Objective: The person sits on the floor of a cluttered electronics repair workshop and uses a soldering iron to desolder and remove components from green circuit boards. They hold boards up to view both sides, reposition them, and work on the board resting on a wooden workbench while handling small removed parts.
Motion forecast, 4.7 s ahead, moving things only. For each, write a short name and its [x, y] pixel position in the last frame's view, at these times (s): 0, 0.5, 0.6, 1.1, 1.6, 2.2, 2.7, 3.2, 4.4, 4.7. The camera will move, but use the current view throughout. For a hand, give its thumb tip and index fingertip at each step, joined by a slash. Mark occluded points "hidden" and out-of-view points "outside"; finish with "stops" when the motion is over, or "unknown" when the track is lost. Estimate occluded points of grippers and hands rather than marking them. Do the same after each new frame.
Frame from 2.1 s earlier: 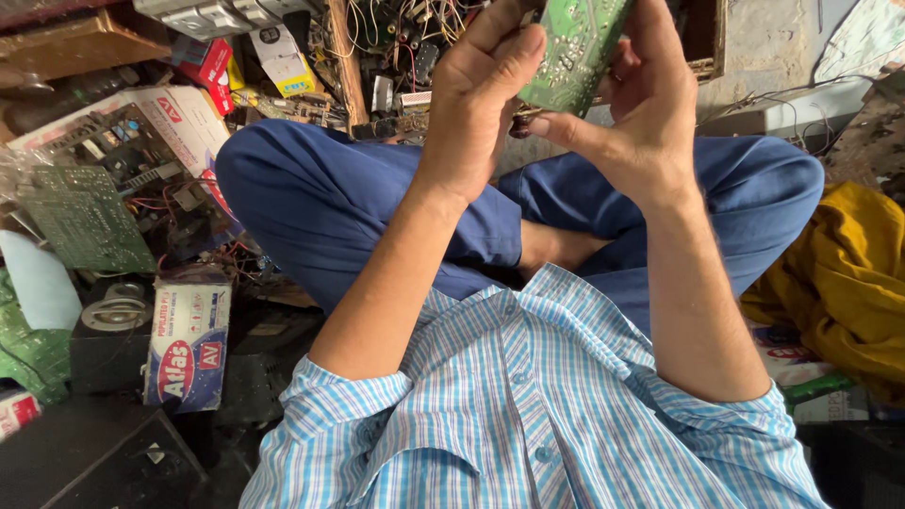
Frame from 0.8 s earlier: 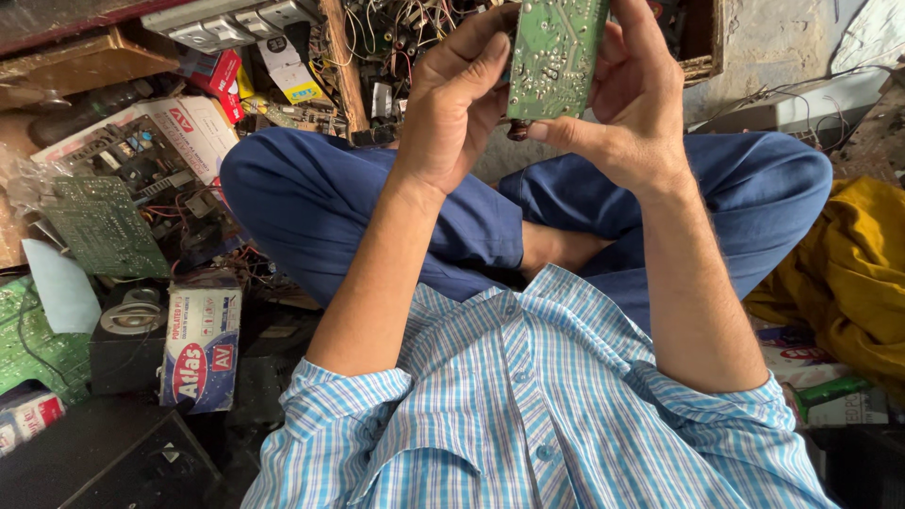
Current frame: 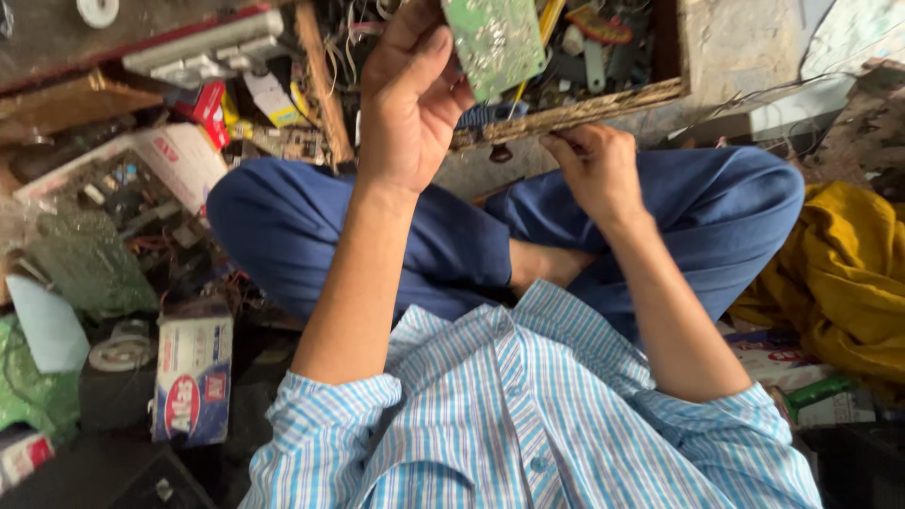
small green circuit board: [495, 40] [508, 3] [506, 4] [504, 20] [503, 19] outside [519, 3] [523, 26] [529, 29] [530, 31]
yellow-handled soldering iron: hidden hidden hidden hidden hidden outside [789, 25] [687, 80] [641, 106] [640, 100]
left hand: [439, 37]/[453, 8] [467, 0]/outside [468, 0]/outside [465, 18]/[485, 5] [467, 13]/outside [478, 3]/outside [483, 11]/outside outside/[472, 27] [487, 1]/[479, 39] [490, 4]/[481, 33]
right hand: [548, 148]/[557, 135] [520, 109]/[524, 100] [518, 116]/[531, 102] [473, 15]/[468, 20] [489, 88]/[482, 91] outside outside [685, 98]/[707, 67] [648, 128]/[656, 100] [655, 129]/[664, 93]

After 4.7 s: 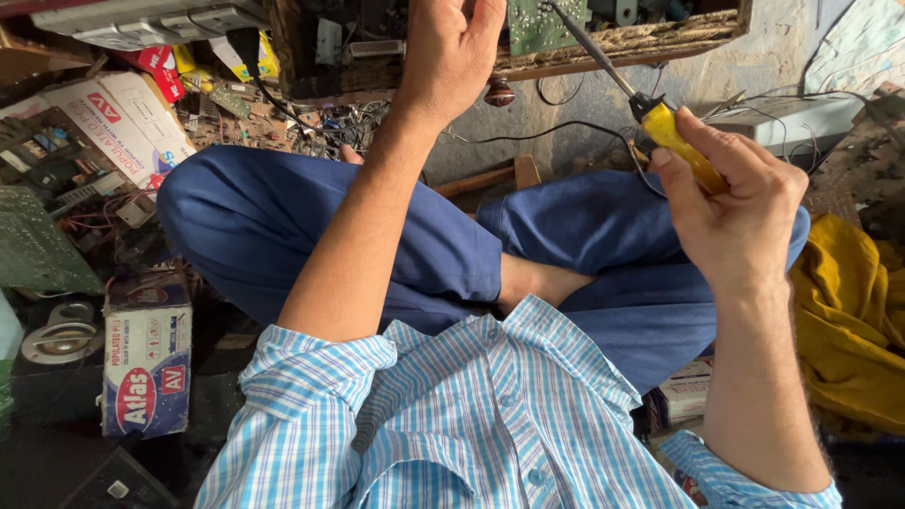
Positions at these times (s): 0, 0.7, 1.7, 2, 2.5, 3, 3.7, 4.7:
small green circuit board: [546, 23] [548, 23] [527, 20] [530, 19] [531, 22] [530, 19] [517, 4] [533, 2]
yellow-handled soldering iron: [658, 122] [685, 122] [604, 157] [600, 153] [598, 156] [861, 77] hidden hidden
left hand: outside/[489, 17] outside/[489, 1] [486, 2]/[480, 1] [488, 6]/outside [491, 7]/[487, 3] outside [478, 33]/outside [499, 31]/outside
right hand: [669, 156]/[685, 119] [698, 155]/[718, 122] [608, 186]/[628, 155] [605, 182]/[623, 149] [599, 184]/[614, 152] [773, 96]/[779, 61] [522, 63]/[527, 51] [552, 72]/[560, 67]

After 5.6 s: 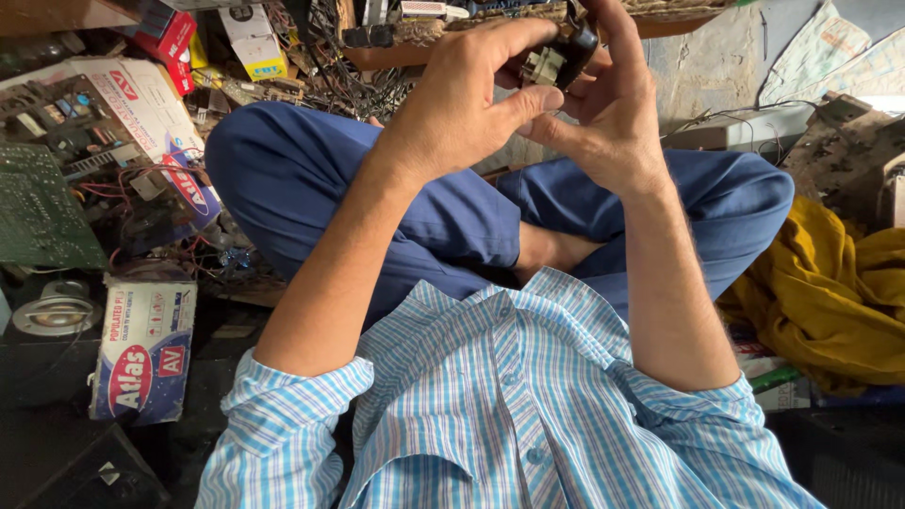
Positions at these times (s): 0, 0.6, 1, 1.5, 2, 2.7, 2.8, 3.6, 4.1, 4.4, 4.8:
small green circuit board: [563, 57] [570, 45] [567, 55] [606, 63] [629, 63] [635, 39] [636, 37] [633, 41] [564, 55] [554, 53] [550, 54]
left hand: [562, 97]/[562, 28] [564, 89]/[579, 22] [584, 69]/[598, 22] [613, 36]/[590, 30] [619, 30]/[614, 12] [643, 103]/[615, 51] [640, 101]/[613, 55] [630, 88]/[613, 64] [535, 91]/[531, 69] [517, 79]/[521, 73] [504, 78]/[510, 63]
right hand: [522, 127]/outside [530, 115]/outside [541, 150]/outside [599, 123]/[588, 33] [658, 96]/[587, 63] [611, 96]/[617, 20] [607, 93]/[616, 18] [618, 109]/[628, 7] [523, 115]/[573, 20] [515, 109]/[594, 10] [510, 111]/[600, 28]

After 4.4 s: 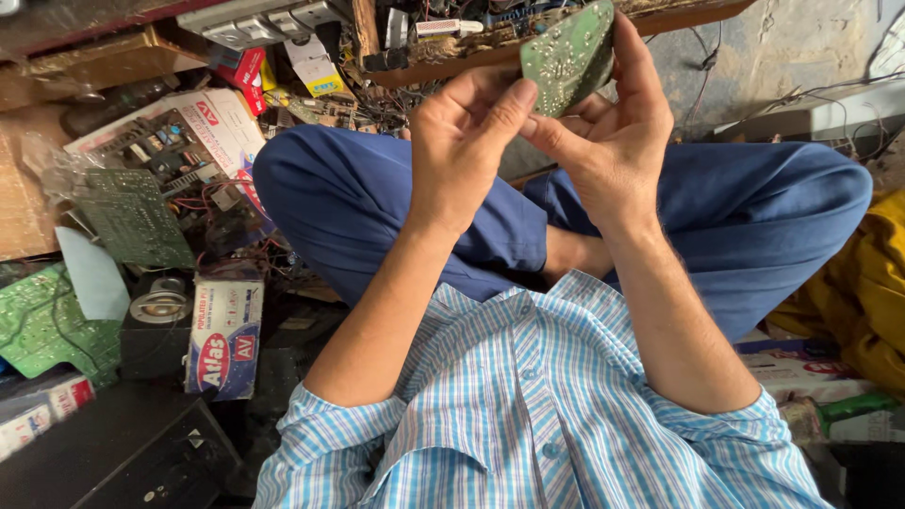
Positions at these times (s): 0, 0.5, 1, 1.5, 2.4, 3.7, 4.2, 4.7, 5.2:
small green circuit board: [568, 58] [566, 58] [567, 57] [565, 63] [583, 73] outside [576, 5] stops
yellow-handled soldering iron: hidden hidden hidden hidden hidden hidden hidden [723, 144] [678, 146]
left hand: [528, 88]/[535, 81] [517, 87]/[527, 70] [517, 90]/[527, 69] [535, 111]/[535, 88] [569, 101]/[576, 33] [556, 22]/outside [554, 39]/outside [550, 31]/outside [552, 13]/outside
right hand: [529, 117]/[614, 7] [528, 118]/[623, 24] [529, 117]/[623, 20] [530, 141]/[601, 27] [544, 149]/[627, 7] [606, 29]/[603, 24] [520, 9]/outside [709, 169]/[685, 169] [671, 168]/[692, 152]

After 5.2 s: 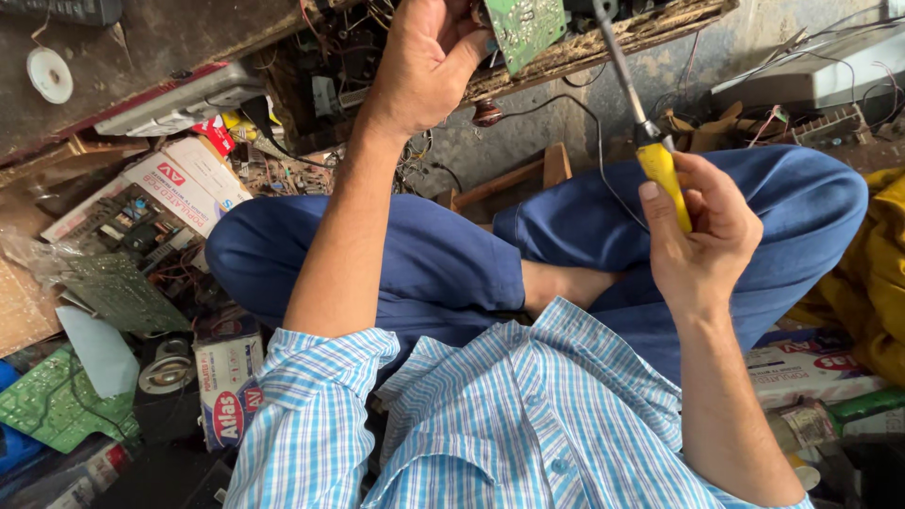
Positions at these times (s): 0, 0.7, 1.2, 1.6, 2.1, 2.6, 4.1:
yellow-handled soldering iron: [655, 158] [624, 156] [621, 159] [623, 160] [633, 153] [625, 157] [668, 130]
left hand: [496, 32]/outside [502, 35]/[504, 2] stops
right hand: [650, 183]/[671, 164] [630, 182]/[641, 152] [630, 188]/[638, 155] [630, 187]/[641, 161] [639, 179]/[652, 153] [632, 183]/[638, 152] [679, 158]/[697, 133]

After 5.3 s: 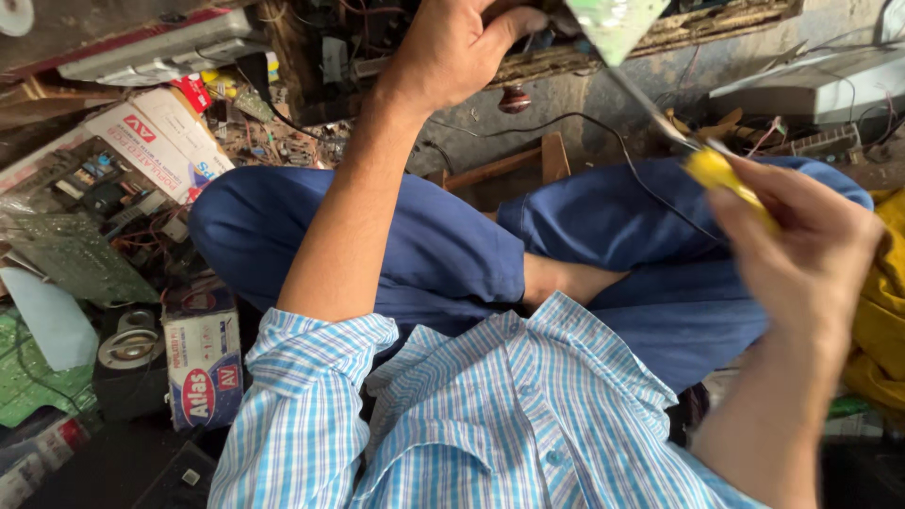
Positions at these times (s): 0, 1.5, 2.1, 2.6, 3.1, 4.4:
small green circuit board: [611, 20] hidden outside outside outside [652, 1]
yellow-handled soldering iron: [708, 168] [806, 12] [772, 11] [773, 4] [751, 23] [751, 11]
right hand: [718, 193]/[738, 158] [722, 27]/[761, 26] [692, 14]/outside [699, 6]/outside [654, 30]/outside [614, 81]/outside

